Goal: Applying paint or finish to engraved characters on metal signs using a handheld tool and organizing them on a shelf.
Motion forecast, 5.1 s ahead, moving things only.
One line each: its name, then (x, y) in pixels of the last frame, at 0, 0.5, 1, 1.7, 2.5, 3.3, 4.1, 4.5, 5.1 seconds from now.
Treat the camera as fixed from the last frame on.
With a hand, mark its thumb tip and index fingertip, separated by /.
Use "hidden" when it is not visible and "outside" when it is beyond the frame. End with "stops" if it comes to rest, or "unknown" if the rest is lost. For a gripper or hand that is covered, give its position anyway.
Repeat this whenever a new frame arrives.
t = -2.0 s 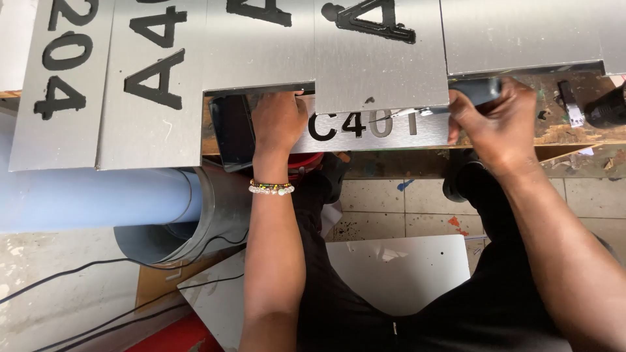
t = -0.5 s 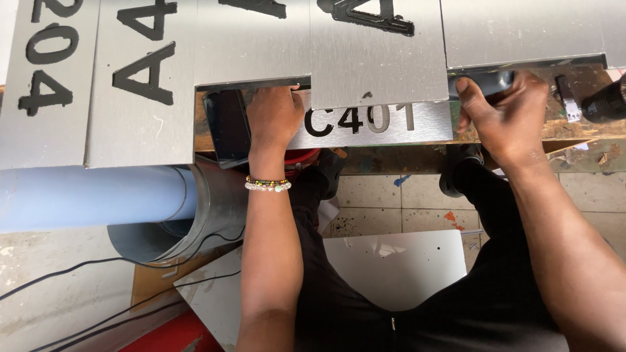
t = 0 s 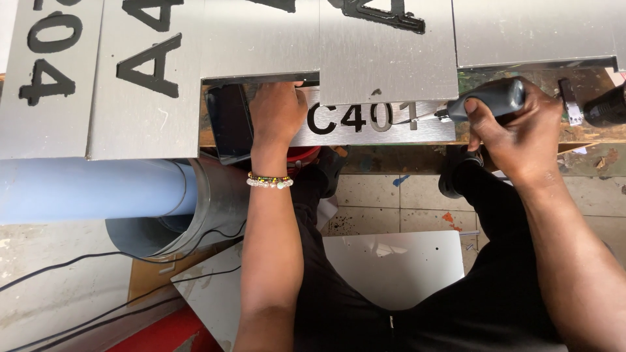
dark squeeze bottle with needle tip: (489, 100) (475, 104) (467, 93) (493, 82) (505, 86) (518, 84) (523, 97) (527, 97) (518, 101)
left hand: (292, 93)/(300, 87) (293, 92)/(299, 91) (292, 94)/(301, 88) (293, 93)/(295, 106) (293, 91)/(290, 115) (292, 92)/(298, 99) (293, 96)/(298, 103) (302, 102)/(302, 109) (295, 96)/(299, 97)
right hand: (465, 98)/(470, 115) (452, 105)/(462, 116) (448, 104)/(457, 121) (462, 71)/(465, 103) (484, 77)/(488, 104) (495, 71)/(508, 111) (500, 93)/(500, 119) (504, 91)/(505, 118) (495, 97)/(498, 124)

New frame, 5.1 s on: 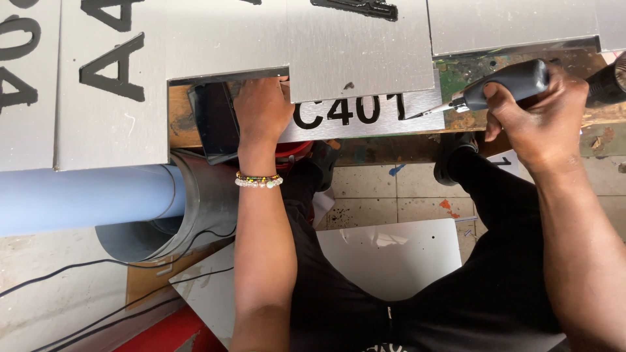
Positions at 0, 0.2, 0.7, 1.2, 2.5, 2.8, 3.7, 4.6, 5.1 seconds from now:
dark squeeze bottle with needle tip: (506, 85) (509, 84) (504, 70) (502, 81) (486, 88) (478, 81) (479, 74) (481, 67) (476, 72)
metal sign C401: (361, 111) (361, 111) (360, 112) (360, 112) (348, 109) stops
left hand: (281, 90)/(286, 91) (280, 89)/(287, 88) (296, 90)/(287, 100) (288, 97)/(287, 102) (409, 166)/(434, 160) (494, 261)/(500, 259) (494, 249)/(487, 251) stops
right hand: (482, 82)/(486, 110) (488, 82)/(489, 105) (478, 62)/(496, 83) (481, 78)/(486, 111) (468, 88)/(473, 91) (463, 84)/(478, 96) (460, 76)/(469, 102) (459, 84)/(455, 99) (450, 88)/(450, 98)

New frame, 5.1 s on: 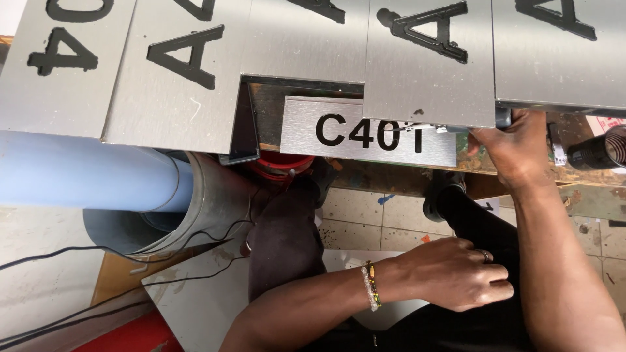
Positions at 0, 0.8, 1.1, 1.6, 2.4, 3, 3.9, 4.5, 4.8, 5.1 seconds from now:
dark squeeze bottle with needle tip: (495, 120) (497, 129) (503, 126) (521, 121) (440, 129) (436, 124) hidden hidden hidden hidden
left hand: (496, 281)/(485, 284) (493, 282)/(485, 285) (495, 282)/(487, 285) (490, 279)/(484, 285) (490, 285)/(485, 288) (490, 284)/(484, 286) (491, 284)/(484, 285) (489, 281)/(480, 279) (485, 282)/(475, 277) (481, 283)/(475, 276)
right hand: (468, 131)/(469, 139) (480, 131)/(489, 138) (482, 122)/(486, 138) (506, 109)/(504, 120) (434, 123)/(443, 146) (437, 121)/(453, 143) (439, 116)/(448, 134) (426, 108)/(432, 126) (413, 103)/(417, 120) (416, 105)/(419, 123)

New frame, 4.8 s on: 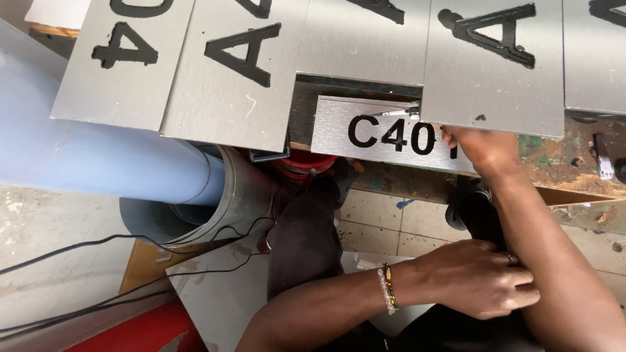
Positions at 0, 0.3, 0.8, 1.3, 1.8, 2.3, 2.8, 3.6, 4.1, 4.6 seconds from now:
dark squeeze bottle with needle tip: hidden hidden hidden (571, 167) (610, 158) (576, 152) (573, 159) stops
metal sign C401: (399, 135) (399, 135) (399, 135) (405, 136) (390, 134) (395, 137) (421, 178) (450, 226) hidden hidden
left hand: (519, 296)/(509, 291) (515, 297)/(509, 289) (506, 271)/(501, 273) (376, 148)/(371, 108) (359, 164)/(355, 113) (359, 176)/(363, 105) (371, 215)/(389, 128) (388, 259)/(411, 156) (403, 205)/(398, 146) (402, 184)/(405, 140)
right hand: (451, 107)/(455, 125) (455, 109)/(457, 128) (481, 115)/(481, 134) (557, 190)/(548, 174) (562, 159)/(558, 141) (559, 174)/(572, 169) (530, 251)/(569, 151) (532, 321)/(598, 229) unknown

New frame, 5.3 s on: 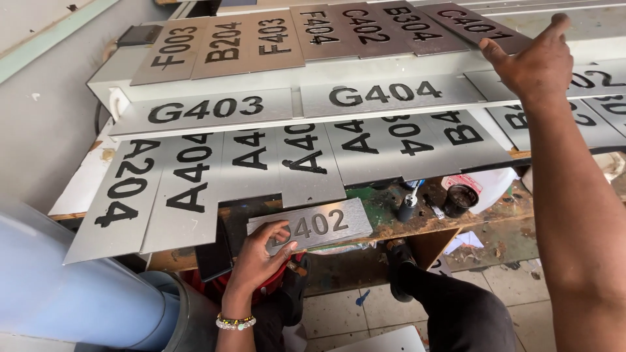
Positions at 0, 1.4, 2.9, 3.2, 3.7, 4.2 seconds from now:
dark squeeze bottle with needle tip: (407, 206) (407, 206) (341, 215) (347, 215) (337, 220) (329, 210)
left hand: (294, 243)/(289, 223) (277, 235)/(269, 218) (272, 236)/(275, 233) (268, 237)/(272, 234) (251, 219)/(250, 218) (223, 214)/(224, 211)
right hand: (481, 42)/(556, 23) (456, 165)/(458, 162) (338, 220)/(337, 219) (343, 219)/(342, 217) (334, 225)/(334, 216) (324, 210)/(326, 215)

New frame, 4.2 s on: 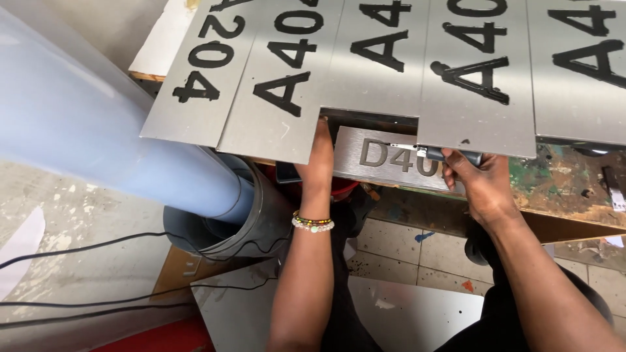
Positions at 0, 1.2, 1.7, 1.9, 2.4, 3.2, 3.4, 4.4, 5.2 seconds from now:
dark squeeze bottle with needle tip: (454, 155) (428, 160) (431, 165) (435, 165) (450, 166) (450, 160) (451, 159) (405, 142) (421, 161)
left hand: (317, 120)/(318, 118) (298, 123)/(304, 117) (295, 123)/(303, 117) (299, 122)/(309, 120) (310, 120)/(317, 121) (310, 120)/(318, 121) (304, 120)/(313, 120) (297, 124)/(305, 123) (303, 123)/(311, 124)
right hand: (446, 153)/(445, 160) (424, 161)/(429, 172) (424, 164)/(432, 177) (432, 166)/(440, 176) (447, 167)/(454, 178) (450, 169)/(453, 169) (447, 169)/(450, 167) (416, 150)/(428, 145) (424, 173)/(430, 173)

